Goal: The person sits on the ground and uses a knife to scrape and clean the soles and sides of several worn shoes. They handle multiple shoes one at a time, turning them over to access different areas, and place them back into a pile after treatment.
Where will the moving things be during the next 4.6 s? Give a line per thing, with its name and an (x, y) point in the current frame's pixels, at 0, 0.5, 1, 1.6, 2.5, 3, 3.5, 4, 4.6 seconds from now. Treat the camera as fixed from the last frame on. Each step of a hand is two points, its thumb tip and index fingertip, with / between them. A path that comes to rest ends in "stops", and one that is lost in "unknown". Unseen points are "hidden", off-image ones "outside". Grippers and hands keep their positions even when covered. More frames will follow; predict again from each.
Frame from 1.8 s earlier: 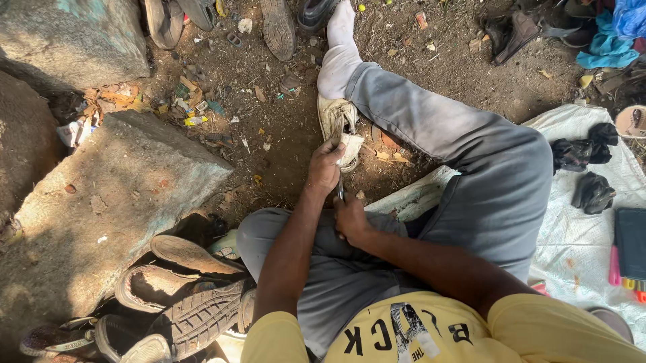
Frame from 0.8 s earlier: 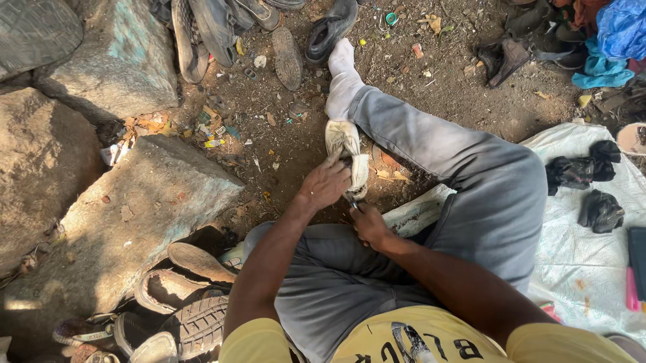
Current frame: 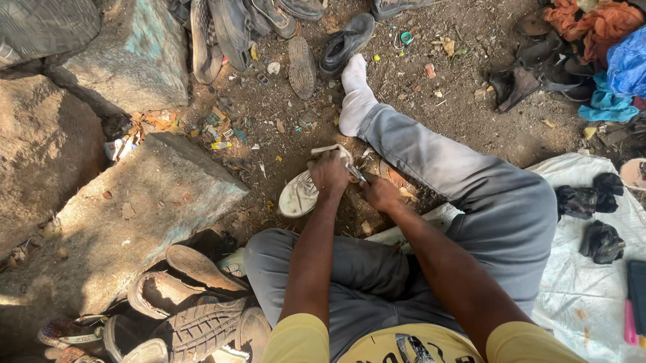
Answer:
knife: (356, 174) (346, 169) (342, 183) (334, 187) (349, 207) (349, 201) (350, 186) (345, 201) (346, 220)
white sneaker (upper): (306, 186) (299, 181) (299, 182) (297, 182) (320, 181) (322, 171) (314, 169) stops
left hand: (344, 163)/(337, 158) (334, 152)/(327, 150) (328, 148)/(322, 157) (320, 148)/(320, 144) (341, 155)/(328, 151) (331, 162)/(320, 152) (310, 157)/(310, 161) stops
right hand: (360, 184)/(363, 177) (353, 180)/(355, 182) (346, 194)/(349, 185) (337, 198)/(343, 194) (361, 226)/(373, 225) (356, 220)/(367, 220) (363, 205)/(370, 202) (347, 204)/(354, 201) (354, 232)/(359, 225)

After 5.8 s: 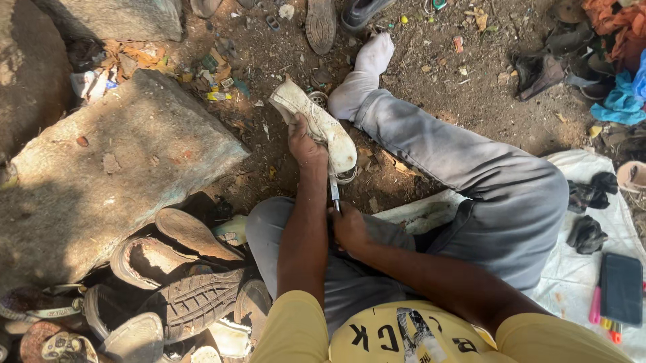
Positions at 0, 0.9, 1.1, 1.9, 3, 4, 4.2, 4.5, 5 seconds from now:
knife: (334, 190) (349, 179) (356, 177) (308, 101) (341, 160) (364, 193) (377, 150) (361, 137) outside
white sneaker (upper): (318, 126) (297, 128) (298, 132) (279, 125) (286, 147) (291, 153) (312, 158) (342, 174) hidden
left hand: (299, 116)/(293, 106) (306, 144)/(297, 139) (303, 145)/(279, 128) (306, 125)/(300, 124) (298, 129)/(294, 129) (285, 136)/(287, 143) (312, 138)/(306, 137) (319, 142)/(311, 137) (334, 147)/(331, 153)
right hand: (330, 202)/(331, 209) (356, 202)/(362, 194) (365, 195)/(369, 183) (329, 127)/(328, 111) (355, 173)/(347, 152) (371, 215)/(372, 196) (371, 183)/(379, 166) (363, 169)/(366, 159) outside

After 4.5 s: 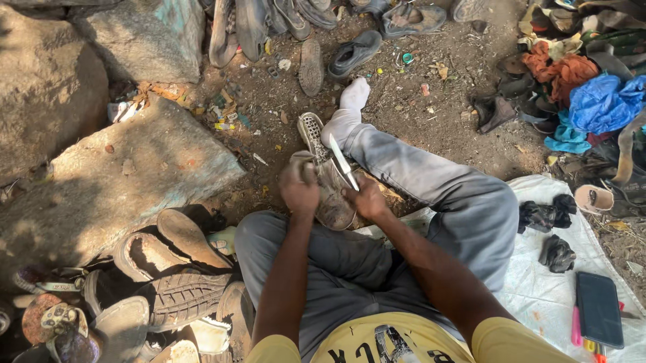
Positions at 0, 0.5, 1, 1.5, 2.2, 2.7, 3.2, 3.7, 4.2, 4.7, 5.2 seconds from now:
knife: (342, 161) (612, 121) (379, 142) (360, 150) (367, 154) (380, 182) (360, 184) (360, 171) (320, 121) (283, 72) (308, 53)
white sole with grid pattern: (316, 141) (318, 156) (296, 160) outside outside outside outside outside hidden hidden hidden
small dark shoe with brown tread: (311, 68) (311, 68) (311, 68) (311, 68) (311, 68) (311, 68) (311, 68) (311, 68) (311, 68) (277, 82) (294, 165)
black shoe: (355, 53) (355, 53) (355, 53) (355, 53) (355, 53) (355, 53) (355, 53) (355, 53) (355, 53) (355, 53) (337, 42)
left hand: (307, 165)/(301, 162) (323, 178)/(321, 184) (288, 183)/(293, 185) outside outside outside outside (165, 323)/(162, 335) (282, 142)/(269, 143) (265, 130)/(255, 138) (283, 148)/(269, 146)
right hand: (345, 189)/(347, 181) (575, 114)/(578, 113) (378, 176)/(383, 171) (368, 184)/(370, 176) (374, 184)/(375, 177) (360, 189)/(363, 180) (352, 200)/(355, 190) (373, 195)/(373, 186) (328, 140)/(333, 146) (273, 93)/(292, 88) (321, 69)/(326, 62)

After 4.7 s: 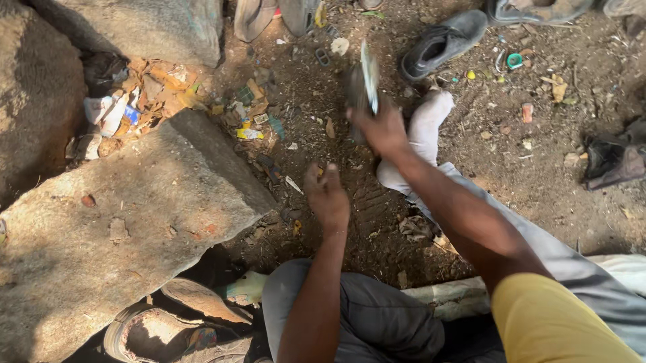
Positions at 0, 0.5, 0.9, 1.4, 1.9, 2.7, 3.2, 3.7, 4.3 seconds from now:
knife: (369, 79) (403, 43) (400, 40) (441, 14) hidden hidden hidden hidden (440, 29)
small dark shoe with brown tread: (357, 93) (355, 203) (356, 207) (353, 223) stops
black shoe: (443, 44) (452, 42) (454, 41) (352, 144) (356, 144) (347, 154) (347, 149) (342, 151) (342, 146)
worn blue-grey shoe: (538, 9) (538, 9) (538, 9) (538, 9) (514, 12) (480, 16) (405, 51) stops
worn grey-brown shoe: (626, 6) (626, 6) (626, 6) hidden hidden hidden hidden hidden (427, 45)
left hand: (333, 164)/(315, 162) (348, 179)/(329, 168) (345, 169)/(329, 165) (336, 163)/(324, 159) (337, 163)/(329, 160) (351, 153)/(334, 147) (350, 152)/(335, 142) (342, 152)/(331, 138) (345, 158)/(330, 145)
right hand: (351, 113)/(374, 99) (417, 71)/(426, 60) (417, 68)/(420, 54) (433, 35)/(445, 25) (425, 11)/(438, 7) (455, 45)/(461, 45) (511, 30)/(516, 35) unknown

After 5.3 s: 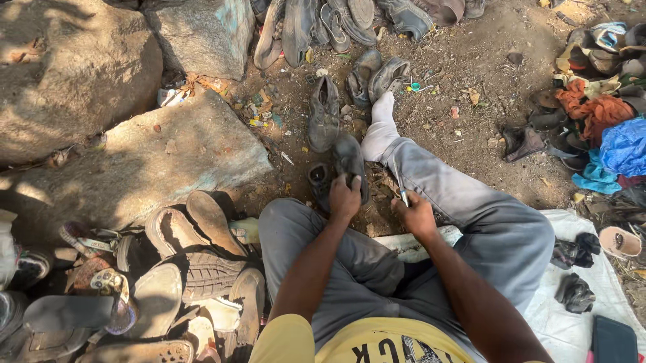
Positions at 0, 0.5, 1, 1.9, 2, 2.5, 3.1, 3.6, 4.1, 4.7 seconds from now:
knife: (400, 184) (365, 178) (357, 102) (560, 48) (593, 39) (364, 197) (346, 166) (346, 165) (345, 164) (343, 172)
small dark shoe with brown tread: (320, 184) (332, 195) (333, 192) (334, 166) (335, 165) (338, 157) stops
black shoe: (349, 166) (349, 172) (339, 106) (343, 96) stops
left hand: (356, 176)/(341, 169) (318, 187)/(315, 189) (322, 189)/(321, 190) (331, 175)/(328, 177) (332, 174)/(329, 173) (334, 169)/(333, 165) stops
right hand: (393, 203)/(396, 203) (366, 205)/(377, 187) (348, 132)/(362, 122) outside (581, 63)/(591, 54) (371, 214)/(374, 209) (362, 176)/(365, 179) (371, 210)/(371, 205) (355, 181)/(358, 171) (361, 195)/(356, 178)

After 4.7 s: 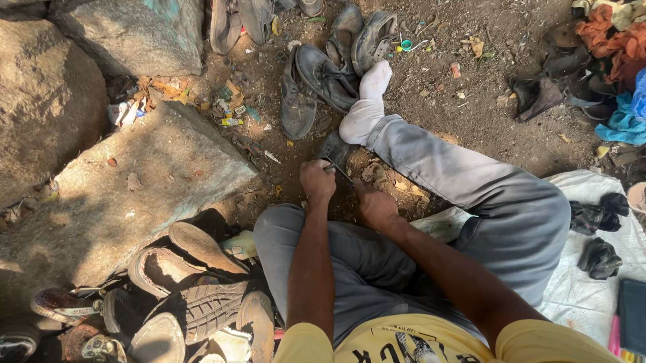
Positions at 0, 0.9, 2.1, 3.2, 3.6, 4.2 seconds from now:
knife: (340, 171) (345, 176) (373, 194) (376, 196) stops
small dark shoe with brown tread: (332, 151) (336, 149) (354, 161) (359, 162) (360, 163) (365, 159)
left hand: (331, 169)/(328, 166) (333, 166)/(329, 162) (367, 177)/(365, 171) (368, 172)/(369, 168) (366, 169)/(367, 166) (368, 179)/(372, 176)
right hand: (364, 196)/(356, 176) (350, 191)/(353, 188) (372, 202)/(373, 198) (377, 210)/(378, 202) (372, 209)/(378, 193) (376, 210)/(379, 202)

